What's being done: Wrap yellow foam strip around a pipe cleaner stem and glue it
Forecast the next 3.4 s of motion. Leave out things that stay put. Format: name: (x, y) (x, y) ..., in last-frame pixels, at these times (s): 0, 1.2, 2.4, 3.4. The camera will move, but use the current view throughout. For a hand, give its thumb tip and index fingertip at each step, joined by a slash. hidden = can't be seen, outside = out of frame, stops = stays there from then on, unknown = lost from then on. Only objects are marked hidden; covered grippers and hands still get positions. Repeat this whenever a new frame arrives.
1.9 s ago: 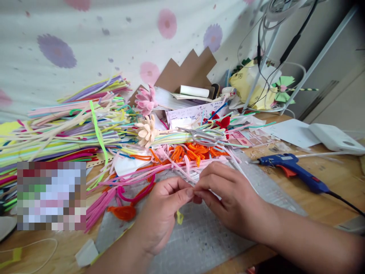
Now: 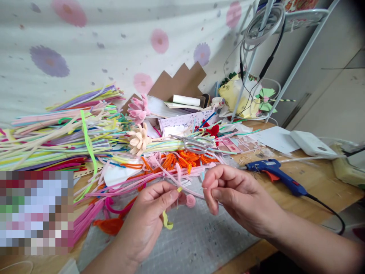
right hand: (209, 191)/(209, 189) (218, 213)/(215, 203) (213, 210)/(217, 205) outside

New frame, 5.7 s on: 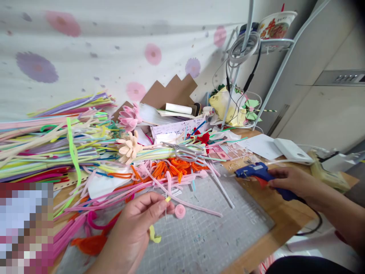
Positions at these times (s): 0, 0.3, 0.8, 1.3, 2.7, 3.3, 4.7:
yellow foam strip: (155, 225) (154, 227) (161, 221) (175, 211) (88, 200) (141, 217) (146, 221)
thin white stem: (166, 209) (166, 210) (168, 216) hidden hidden (142, 207) (150, 215)
blue hot glue gun: (265, 176) (233, 173) (187, 180) (188, 178) hidden (223, 217) (212, 219)
left hand: (170, 200)/(171, 206) (170, 201)/(172, 209) (172, 205)/(176, 213) (177, 212)/(176, 218) (89, 186)/(89, 191) (144, 208)/(145, 214) (149, 219)/(149, 225)
right hand: (265, 180)/(264, 177) (226, 187)/(230, 187) (179, 188)/(185, 188) (174, 211)/(182, 196) unknown

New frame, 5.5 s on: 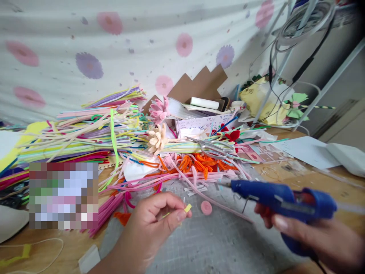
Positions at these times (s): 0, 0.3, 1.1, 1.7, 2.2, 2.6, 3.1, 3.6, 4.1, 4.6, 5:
yellow foam strip: (186, 209) (185, 208) (191, 213) (190, 214) (185, 205) (187, 208) (188, 209) (186, 210) (192, 218) (194, 222) (195, 226)
thin white stem: (185, 204) (183, 204) (190, 217) (191, 209) (195, 230) (191, 209) (192, 222) (188, 219) (192, 223) (196, 227) (198, 232)
blue hot glue gun: (288, 205) (334, 179) (324, 194) stops
left hand: (186, 211)/(185, 215) (184, 209)/(185, 214) (191, 214)/(192, 218) (191, 215)/(192, 218) (184, 206)/(185, 213) (186, 208)/(187, 216) (188, 210)/(190, 216) (186, 212)/(186, 219) (190, 218)/(188, 224) (192, 223)/(190, 231) (194, 225)/(192, 235)
right hand: (268, 211)/(261, 206) (318, 173)/(329, 184) (211, 204)/(202, 207) (193, 191)/(197, 200) (191, 208)/(198, 200) (189, 215)/(193, 196) (188, 216)/(190, 202) (195, 210)/(188, 208) (192, 218)/(194, 218) (194, 218)/(195, 217) (196, 209)/(196, 210)

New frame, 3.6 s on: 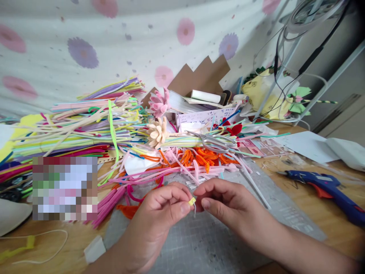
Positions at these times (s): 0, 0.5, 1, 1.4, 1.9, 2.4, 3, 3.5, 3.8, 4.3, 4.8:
yellow foam strip: (192, 202) (197, 209) (199, 213) (201, 217) (199, 216) (200, 217) (202, 218) (199, 215) (198, 214) stops
thin white stem: (194, 210) (198, 214) (201, 218) (203, 222) hidden hidden (206, 224) (203, 222) (200, 218) (199, 221) hidden
left hand: (191, 204)/(192, 211) (196, 209)/(194, 215) (197, 214)/(195, 222) (199, 216)/(197, 225) (198, 215)/(195, 224) (198, 216)/(195, 224) (201, 220)/(199, 228) (195, 213)/(197, 223) (194, 213)/(198, 222) (193, 212)/(197, 222) (195, 213)/(200, 222)
right hand: (200, 201)/(193, 200) (198, 209)/(200, 209) (200, 209)/(200, 208) (202, 201)/(202, 201) (200, 216)/(203, 217) (201, 219)/(202, 215) (203, 211)/(202, 212) (199, 222)/(203, 217) (199, 216)/(200, 215) (202, 217)/(199, 216) (202, 214)/(200, 216)

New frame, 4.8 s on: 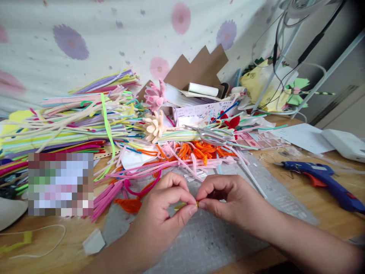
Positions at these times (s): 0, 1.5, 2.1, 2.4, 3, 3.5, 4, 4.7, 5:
left hand: (192, 204)/(197, 212) (189, 200)/(195, 208) (190, 200)/(195, 210) (191, 200)/(194, 210) (185, 199)/(196, 203) (186, 204)/(195, 208) (193, 204)/(196, 214) (192, 199)/(197, 212) (192, 199)/(196, 212)
right hand: (198, 204)/(197, 206) (201, 203)/(196, 207) (201, 204)/(198, 208) (202, 203)/(197, 207) (198, 200)/(191, 207) (202, 203)/(199, 211) (198, 206)/(197, 212) (202, 195)/(195, 200) (197, 200)/(188, 207)

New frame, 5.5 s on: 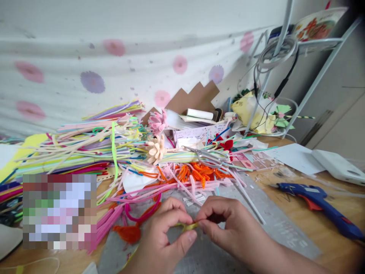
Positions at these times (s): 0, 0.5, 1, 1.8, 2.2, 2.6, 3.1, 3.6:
left hand: (192, 230)/(193, 233) (197, 235)/(196, 239) (196, 233)/(196, 242) (196, 231)/(198, 243) (193, 228)/(193, 238) (195, 230)/(194, 241) (196, 232)/(195, 244) (197, 232)/(196, 246)
right hand: (201, 224)/(196, 229) (202, 229)/(199, 230) (201, 225)/(200, 232) (197, 227)/(199, 234) (204, 218)/(195, 220) (195, 229)/(196, 227) (193, 235)/(202, 231) (201, 215)/(200, 230)

